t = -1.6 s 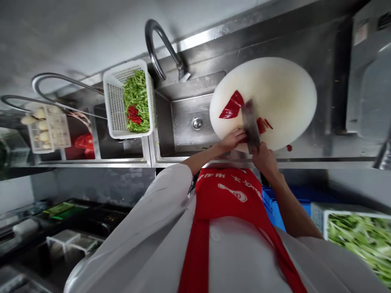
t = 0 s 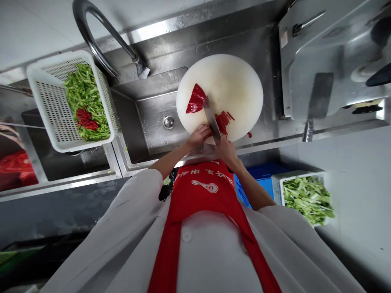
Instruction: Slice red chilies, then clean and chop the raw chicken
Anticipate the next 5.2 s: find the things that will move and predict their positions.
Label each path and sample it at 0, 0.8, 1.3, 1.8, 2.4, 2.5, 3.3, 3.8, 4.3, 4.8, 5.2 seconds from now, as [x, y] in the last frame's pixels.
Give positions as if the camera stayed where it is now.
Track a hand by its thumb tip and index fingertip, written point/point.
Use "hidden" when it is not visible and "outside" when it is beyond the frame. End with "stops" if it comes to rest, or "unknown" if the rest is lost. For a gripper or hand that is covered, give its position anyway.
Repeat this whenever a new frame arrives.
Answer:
steel cleaver with black handle: [213, 122] [211, 121] [212, 124] [213, 127] [212, 129] [211, 125] [228, 125] [254, 130] [266, 126] [226, 117] [153, 127]
red chili strips: [222, 123] [221, 123] [222, 123] [222, 123] [221, 124] [222, 123] [225, 121] [224, 115] [225, 116] [226, 113] [144, 120]
left hand: [211, 134]/[212, 134] [209, 134]/[212, 134] [209, 135]/[211, 134] [208, 134]/[212, 133] [209, 135]/[212, 133] [209, 134]/[211, 133] [215, 125]/[217, 114] [228, 138]/[234, 115] [235, 127]/[227, 106] [237, 117]/[234, 102] [149, 117]/[142, 109]
right hand: [219, 143]/[219, 141] [218, 142]/[219, 141] [222, 144]/[223, 143] [220, 149]/[222, 148] [221, 148]/[222, 147] [221, 145]/[222, 144] [240, 140]/[244, 137] [265, 144]/[266, 139] [268, 140]/[271, 143] [228, 138]/[225, 138] [164, 144]/[166, 144]

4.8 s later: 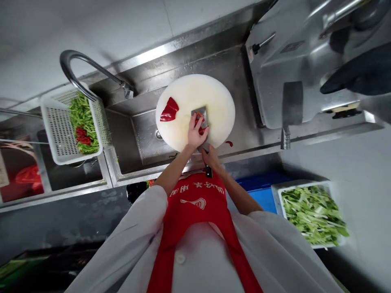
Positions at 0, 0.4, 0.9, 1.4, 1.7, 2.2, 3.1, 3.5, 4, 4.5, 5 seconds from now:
steel cleaver with black handle: [201, 129] [132, 140] [77, 133] [141, 140] [179, 133] [200, 137] [203, 133] [203, 134] [200, 136] [201, 135] [198, 133]
red chili strips: [200, 125] [122, 134] [84, 137] [81, 139] hidden hidden hidden hidden hidden hidden hidden
wide red chili piece: [169, 111] [169, 111] [169, 111] [169, 111] [169, 111] [169, 111] [179, 123] [189, 136] stops
white perforated basket of sliced green peppers: [74, 126] [74, 126] [74, 126] [78, 130] [94, 145] [97, 155] [90, 152] stops
left hand: [210, 128]/[205, 115] [123, 132]/[119, 126] [75, 131]/[80, 132] [98, 155]/[103, 156] [106, 168]/[110, 172] [102, 182]/[107, 184] [178, 135]/[183, 130] [191, 131]/[193, 131] stops
right hand: [203, 148]/[203, 148] [141, 155]/[144, 154] [93, 146]/[98, 147] [148, 157]/[154, 158] [185, 153]/[190, 155] [204, 152]/[207, 152] [209, 151]/[210, 151] [209, 151]/[212, 152] [212, 153]/[214, 152] [210, 151]/[213, 151] [208, 149]/[211, 149]

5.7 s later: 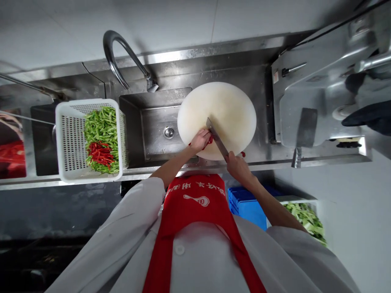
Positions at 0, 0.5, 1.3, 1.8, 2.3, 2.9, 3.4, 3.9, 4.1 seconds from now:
steel cleaver with black handle: [218, 140] [211, 127] [207, 122] [207, 125] [204, 121] [205, 124] [205, 127] [200, 124] [202, 128]
left hand: [212, 135]/[211, 139] [211, 136]/[211, 138] [211, 139]/[211, 138] [210, 139]/[211, 140] [210, 139]/[210, 140] [209, 141]/[209, 139] [207, 140]/[208, 140] [206, 143]/[207, 140] [206, 143]/[207, 140]
right hand: [226, 155]/[228, 156] [221, 147]/[223, 147] [217, 143]/[219, 143] [216, 142]/[218, 143] [214, 138]/[216, 139] [215, 142]/[216, 143] [214, 142]/[216, 143] [212, 144]/[214, 142] [211, 144]/[214, 144]

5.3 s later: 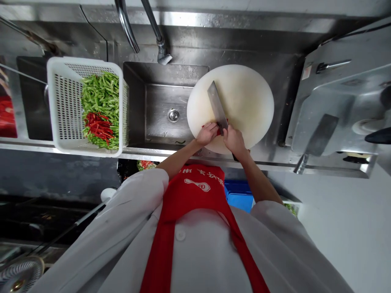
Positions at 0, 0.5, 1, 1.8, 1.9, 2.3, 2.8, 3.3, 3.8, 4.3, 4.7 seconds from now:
steel cleaver with black handle: [218, 107] [218, 115] [218, 111] [210, 110] [214, 117] [213, 116] [213, 121] [213, 119] [218, 115] [218, 126] [210, 119]
wide red chili piece: [220, 130] [218, 134] [219, 132] [219, 129] [224, 127] [224, 127] [223, 128] [223, 127] [210, 136] [224, 129] [223, 128]
left hand: [219, 132]/[220, 130] [218, 132]/[219, 132] [216, 133]/[218, 131] [215, 133]/[216, 133] [215, 132]/[216, 133] [214, 133]/[215, 133] [212, 134]/[214, 134] [212, 135]/[214, 135] [207, 135]/[212, 132] [213, 135]/[214, 133] [214, 136]/[216, 134]
right hand: [225, 133]/[227, 133] [225, 135]/[226, 135] [226, 134]/[227, 134] [221, 133]/[223, 132] [224, 137]/[225, 137] [221, 135]/[223, 136] [223, 140]/[224, 140] [223, 140]/[225, 141] [225, 135]/[227, 136] [226, 146]/[227, 146] [222, 140]/[224, 140]

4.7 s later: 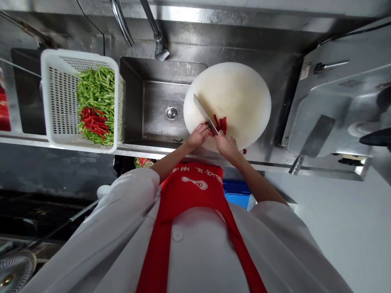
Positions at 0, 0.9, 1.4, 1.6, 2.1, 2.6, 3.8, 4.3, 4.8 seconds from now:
steel cleaver with black handle: [206, 116] [207, 121] [207, 119] [203, 114] [202, 113] [206, 119] [237, 96] [257, 108] hidden
left hand: [210, 133]/[213, 131] [210, 133]/[212, 132] [209, 134]/[212, 132] [208, 134]/[211, 131] [206, 133]/[209, 131] [208, 132]/[210, 131] [212, 109]/[224, 111] [217, 119]/[224, 116] [220, 126]/[214, 114]
right hand: [218, 137]/[220, 137] [218, 136]/[220, 137] [219, 137]/[221, 137] [217, 132]/[219, 132] [215, 132]/[217, 131] [219, 137]/[221, 138] [237, 117]/[242, 125] [250, 121]/[252, 128] unknown

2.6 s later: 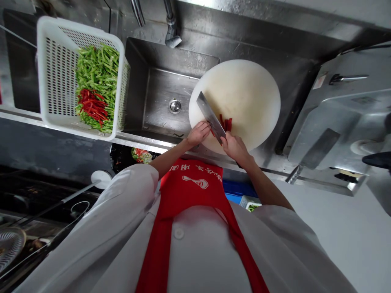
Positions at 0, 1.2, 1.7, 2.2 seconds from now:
steel cleaver with black handle: [211, 117] [249, 98] [267, 113] hidden
wide red chili piece: [225, 125] [227, 133] [227, 128] [225, 128]
left hand: [211, 131]/[214, 130] [221, 108]/[232, 112] [224, 119]/[231, 117] [225, 126]/[220, 113]
right hand: [222, 138]/[224, 139] [246, 121]/[249, 129] [257, 126]/[257, 133] unknown

